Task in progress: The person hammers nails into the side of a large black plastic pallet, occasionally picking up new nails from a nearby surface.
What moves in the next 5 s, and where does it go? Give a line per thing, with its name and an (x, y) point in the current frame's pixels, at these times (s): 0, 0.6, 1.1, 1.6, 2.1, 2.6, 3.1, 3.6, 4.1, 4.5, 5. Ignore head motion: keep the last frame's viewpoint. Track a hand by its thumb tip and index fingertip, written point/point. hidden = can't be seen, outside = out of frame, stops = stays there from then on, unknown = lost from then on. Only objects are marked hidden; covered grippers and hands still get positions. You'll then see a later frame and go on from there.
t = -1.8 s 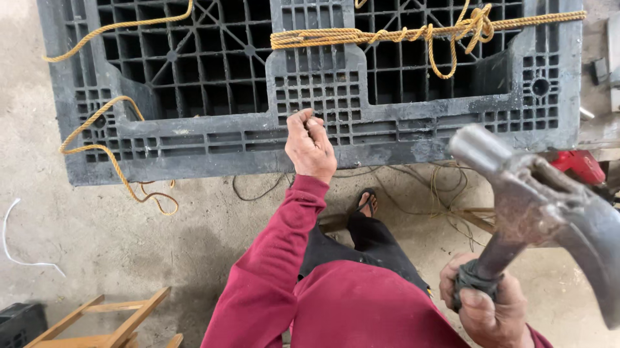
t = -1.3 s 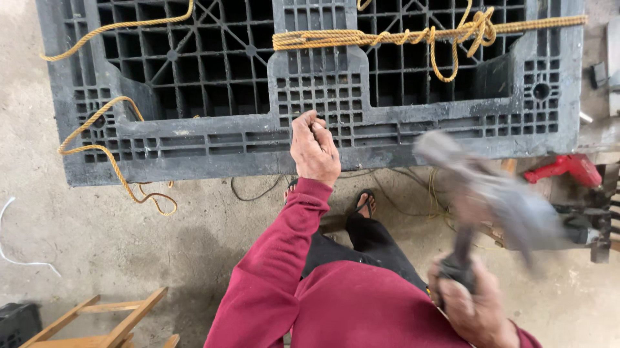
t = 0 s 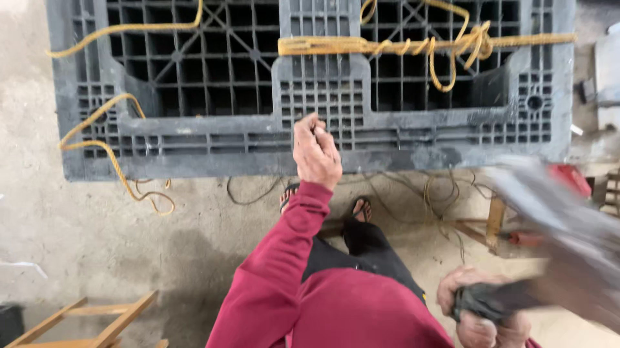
claw hammer: (542, 280) (391, 216) (349, 230) (359, 262) (344, 253) (316, 210) (345, 231) (262, 234) (223, 222) (224, 231) (225, 233)
bunch of nails: hidden hidden hidden hidden hidden hidden hidden (195, 160) (129, 222) hidden hidden
single nail: hidden hidden hidden hidden hidden hidden hidden hidden hidden (154, 196) (180, 171)
left hand: (318, 132)/(317, 121) (329, 127)/(332, 119) (358, 149)/(365, 137) (387, 144)/(389, 138) (390, 142)/(392, 136) (390, 137)/(390, 131) (399, 131)/(400, 124) (221, 134)/(231, 141) (120, 200)/(141, 206) (142, 205)/(151, 202) (176, 179)/(183, 169)
right hand: (461, 308)/(455, 287) (395, 259)/(396, 265) (327, 271)/(333, 266) (331, 270)/(310, 248) (325, 268)/(301, 245) (310, 239)/(287, 227) (319, 249)/(295, 242) (232, 264)/(224, 263) (201, 261)/(201, 262) (202, 275)/(209, 279) (199, 274)/(201, 283)

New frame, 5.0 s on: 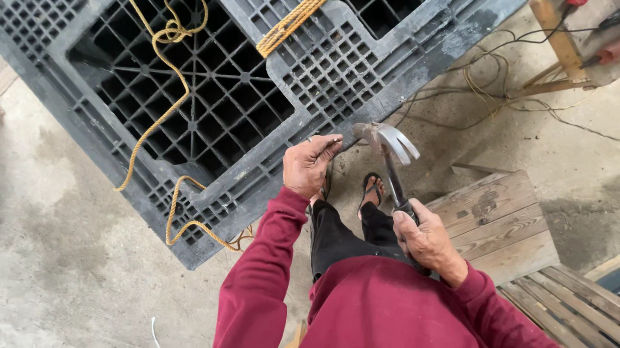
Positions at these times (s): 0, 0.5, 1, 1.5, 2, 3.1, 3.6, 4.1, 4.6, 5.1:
claw hammer: (392, 174) (388, 170) (387, 184) (388, 180) (392, 181) (388, 176) (402, 167) (429, 165) (389, 159) (402, 155)
left hand: (337, 148)/(337, 139) (340, 144)/(340, 135) (337, 147)/(344, 136) (338, 147)/(343, 137) (339, 146)/(344, 138) (338, 145)/(342, 137) (283, 108)/(267, 98) (287, 109)/(276, 99) (288, 106)/(287, 100) (296, 105)/(289, 95)
right hand: (396, 213)/(397, 224) (394, 205)/(398, 215) (399, 221)/(403, 224) (403, 219)/(403, 220) (413, 220)/(418, 227) (406, 221)/(409, 217) (416, 205)/(420, 216) (409, 193)/(413, 202) (406, 194)/(421, 208) (432, 196)/(434, 209)

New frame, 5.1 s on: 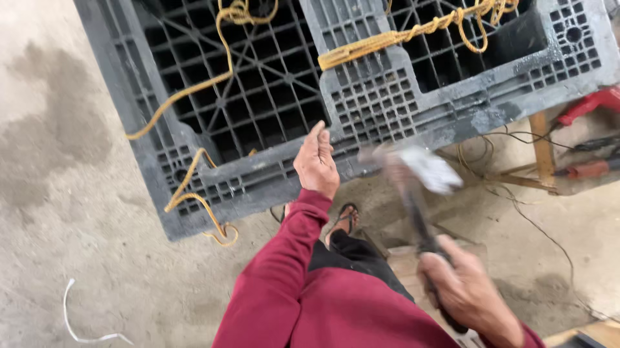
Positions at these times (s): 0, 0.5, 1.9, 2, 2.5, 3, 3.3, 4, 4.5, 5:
claw hammer: (415, 213) (444, 213) (414, 212) (411, 217) (429, 231) (383, 258) (384, 233) (411, 197) (393, 248) (387, 240)
left hand: (328, 137)/(324, 126) (323, 136)/(313, 120) (331, 128)/(326, 132) (329, 127)/(324, 132) (315, 192)/(318, 193) (297, 168)/(296, 168) (297, 170)/(296, 174) (295, 174)/(297, 179) (302, 158)/(314, 180) (297, 165)/(307, 185)
right hand: (435, 259)/(433, 270) (450, 258)/(441, 262) (412, 250)/(416, 258) (408, 244)/(415, 250) (429, 265)/(431, 262) (421, 265)/(426, 249) (424, 243)/(435, 229) (445, 211)/(456, 199) (405, 272)/(410, 267) (402, 268)/(404, 265)

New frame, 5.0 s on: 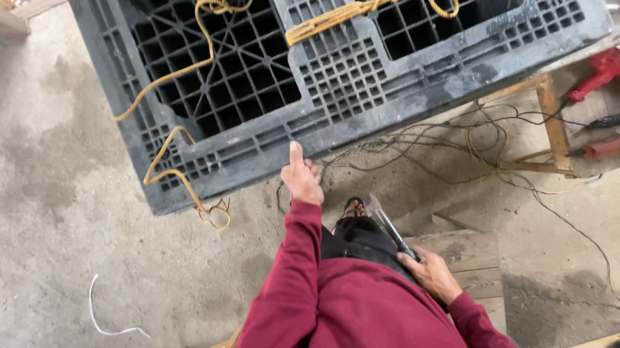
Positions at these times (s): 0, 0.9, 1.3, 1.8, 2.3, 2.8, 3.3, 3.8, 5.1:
claw hammer: (389, 230) (374, 228) (311, 246) (245, 269) (193, 277) (190, 260) (181, 267) (164, 284) (155, 291)
loose yellow rope: (170, 172) (170, 172) (119, 182) (104, 199) outside outside stops
bunch of nails: hidden hidden hidden hidden hidden (109, 318) (80, 288) (67, 245) hidden
left hand: (293, 151)/(303, 170) (256, 223)/(265, 223) (129, 223)/(127, 217) (121, 249)/(129, 242) outside (100, 298)/(123, 295) (74, 269)/(86, 270) (70, 219)/(73, 229) (209, 146)/(211, 139)
right hand: (403, 257)/(409, 257) (385, 260)/(393, 263) (321, 283)/(327, 271) (230, 312)/(239, 309) (176, 321)/(178, 319) (180, 303)/(182, 306) (169, 310)/(176, 308) (145, 325)/(149, 318) (126, 332)/(145, 326)

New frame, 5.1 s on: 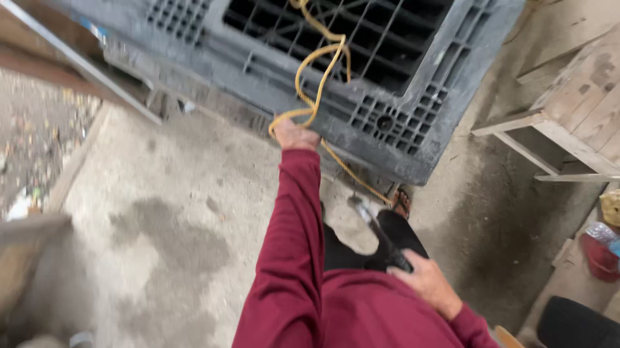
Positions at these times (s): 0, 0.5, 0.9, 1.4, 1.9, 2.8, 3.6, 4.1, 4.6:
claw hammer: (380, 234) (388, 231) (393, 237) (419, 235) (446, 78) (450, 108) (415, 206) (458, 230) (475, 251)
bunch of nails: hidden hidden hidden (320, 191) (345, 167) (410, 104) (359, 166) (369, 240) hidden
left hand: (308, 112)/(302, 110) (339, 119)/(321, 108) (337, 118)/(328, 110) (320, 166)/(322, 172) (448, 93)/(441, 87) (408, 83)/(413, 98) (376, 157)/(374, 150) (384, 243)/(381, 247) (421, 253)/(419, 261)
right hand: (391, 272)/(397, 263) (388, 265)/(394, 263) (394, 272)/(398, 270) (411, 267)/(417, 267) (422, 104)/(427, 107) (423, 134)/(429, 139) (427, 245)/(427, 244) (447, 275)/(443, 280) (456, 293)/(458, 292)

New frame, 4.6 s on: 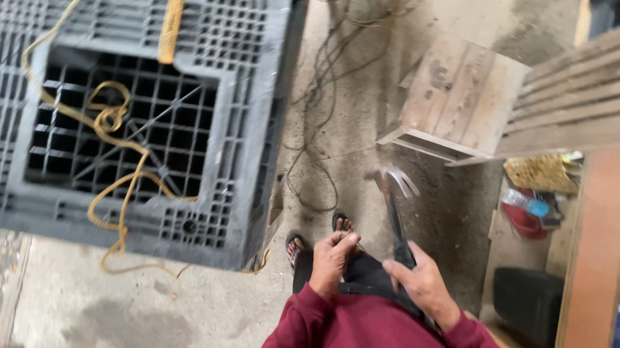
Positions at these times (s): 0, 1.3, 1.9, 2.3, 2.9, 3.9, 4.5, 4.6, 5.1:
claw hammer: (394, 217) outside outside outside (315, 52) (311, 207) (324, 213) (320, 213) (317, 220)
left hand: (353, 236)/(356, 243) outside outside outside (294, 100)/(293, 93) (274, 264)/(272, 261) (282, 251)/(277, 249) stops
right hand: (387, 261)/(391, 259) outside outside outside (352, 60)/(345, 58) (345, 218)/(342, 211) (355, 232)/(354, 222) (354, 233)/(359, 224) (350, 237)/(355, 230)

